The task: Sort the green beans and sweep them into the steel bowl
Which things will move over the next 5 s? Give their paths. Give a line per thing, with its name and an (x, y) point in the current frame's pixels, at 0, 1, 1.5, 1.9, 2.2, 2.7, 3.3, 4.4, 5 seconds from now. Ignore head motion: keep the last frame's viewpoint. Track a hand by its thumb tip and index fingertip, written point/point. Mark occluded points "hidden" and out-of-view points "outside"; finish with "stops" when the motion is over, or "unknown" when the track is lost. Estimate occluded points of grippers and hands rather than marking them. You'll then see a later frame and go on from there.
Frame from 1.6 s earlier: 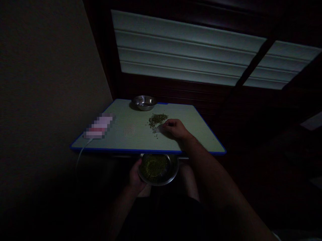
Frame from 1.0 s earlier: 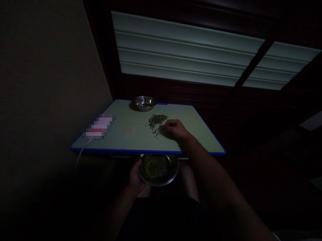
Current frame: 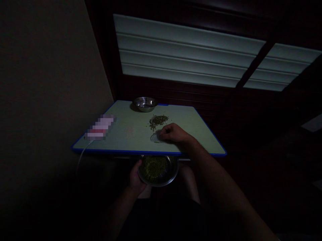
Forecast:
clear plastic scraper: (156, 137) (149, 144) (161, 123) (160, 126) (161, 129) (159, 130) stops
right hand: (160, 137)/(162, 137) (152, 145)/(155, 146) (165, 125)/(166, 126) (164, 128)/(165, 129) (163, 129)/(164, 130) stops

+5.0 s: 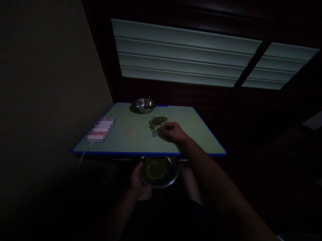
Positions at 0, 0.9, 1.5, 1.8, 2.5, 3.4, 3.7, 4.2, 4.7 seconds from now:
clear plastic scraper: (158, 132) (157, 133) (157, 133) (157, 133) (152, 143) (152, 144) (160, 125) (160, 131) (160, 128)
right hand: (162, 132)/(162, 132) (162, 133)/(162, 133) (161, 134)/(161, 134) (160, 134)/(161, 134) (158, 144)/(159, 144) (158, 144)/(159, 145) (164, 127)/(165, 128) (164, 130)/(165, 132) (165, 129)/(163, 130)

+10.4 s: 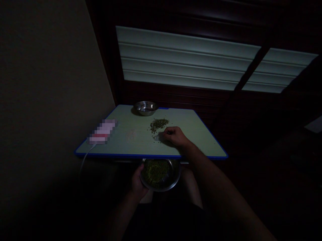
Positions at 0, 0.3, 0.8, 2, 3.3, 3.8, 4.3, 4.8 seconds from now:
clear plastic scraper: (159, 135) (158, 137) (159, 135) (160, 132) (156, 141) (158, 145) (154, 150) (162, 125)
right hand: (163, 136)/(164, 137) (162, 136)/(163, 138) (163, 134)/(164, 137) (161, 132)/(162, 135) (162, 141)/(162, 141) (164, 147)/(163, 145) (161, 153)/(160, 151) (167, 127)/(167, 126)

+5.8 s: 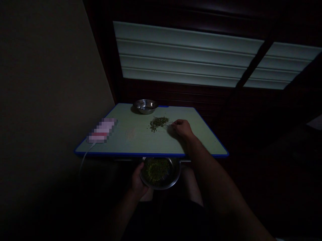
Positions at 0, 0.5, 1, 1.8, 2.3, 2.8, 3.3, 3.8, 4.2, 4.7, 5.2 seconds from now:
clear plastic scraper: (170, 126) (166, 127) (161, 129) (154, 136) (145, 133) (141, 132) (150, 126) (154, 124) (159, 122) stops
right hand: (172, 126)/(172, 127) (168, 126)/(169, 128) (165, 131)/(166, 132) (157, 135)/(161, 137) (146, 136)/(150, 134) (142, 131)/(145, 133) (153, 125)/(156, 129) (156, 124)/(160, 126) (161, 123)/(165, 125) stops

